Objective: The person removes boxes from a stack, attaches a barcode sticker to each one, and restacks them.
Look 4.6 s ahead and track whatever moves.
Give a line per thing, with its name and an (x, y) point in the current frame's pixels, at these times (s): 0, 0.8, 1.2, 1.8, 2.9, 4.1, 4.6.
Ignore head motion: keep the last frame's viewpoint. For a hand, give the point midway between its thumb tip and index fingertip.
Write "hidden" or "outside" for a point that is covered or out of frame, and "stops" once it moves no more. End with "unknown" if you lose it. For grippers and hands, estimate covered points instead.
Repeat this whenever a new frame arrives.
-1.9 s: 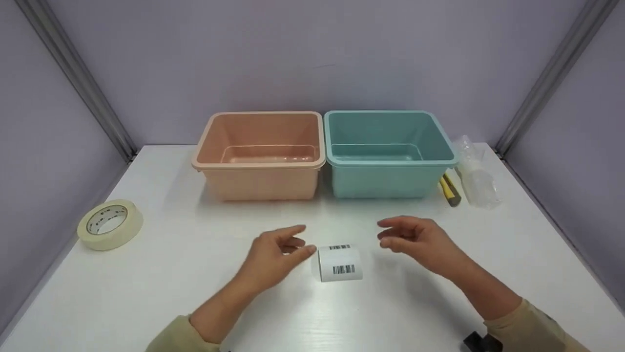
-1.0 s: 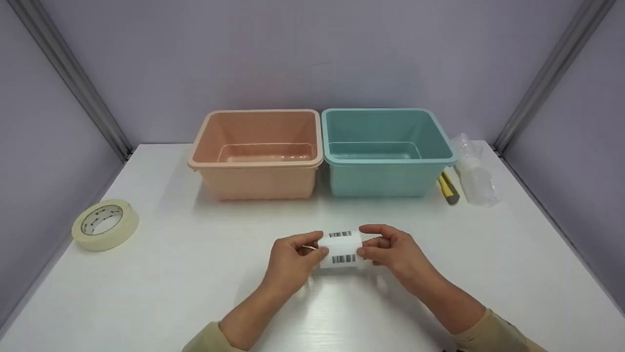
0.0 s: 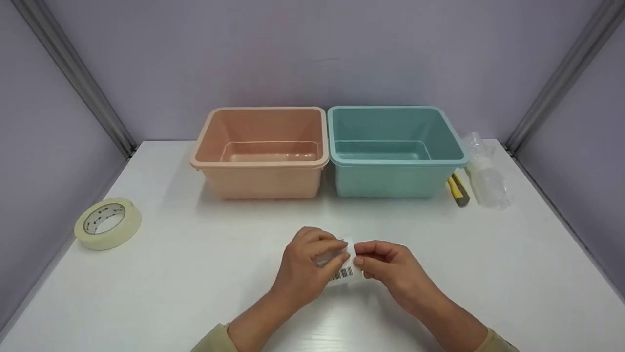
white barcode sticker: (337, 250) (331, 261) (330, 262) (334, 243) (306, 222) (343, 242) (348, 235)
left hand: (349, 249) (352, 254) (351, 253) (335, 235) (295, 210) (351, 248) (350, 249)
right hand: (353, 252) (351, 255) (351, 256) (355, 255) (360, 254) (359, 234) (366, 237)

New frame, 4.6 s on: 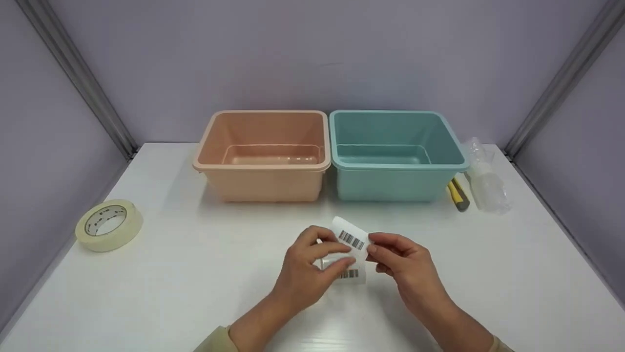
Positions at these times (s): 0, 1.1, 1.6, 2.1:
white barcode sticker: (351, 239) (281, 197) (267, 188) (263, 184)
left hand: (352, 253) (267, 199) (253, 188) (250, 184)
right hand: (367, 241) (298, 195) (279, 190) (276, 189)

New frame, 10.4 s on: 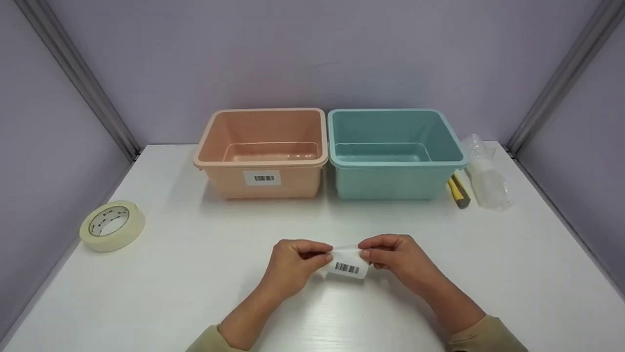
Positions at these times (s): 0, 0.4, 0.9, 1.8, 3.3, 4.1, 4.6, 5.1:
white barcode sticker: (346, 268) (347, 268) (349, 257) (334, 235) (391, 197) (398, 181) stops
left hand: (334, 251) (333, 253) (337, 254) (320, 230) (376, 199) (385, 185) stops
right hand: (360, 248) (361, 247) (365, 241) (368, 244) (406, 202) (412, 188) (411, 185) (409, 183)

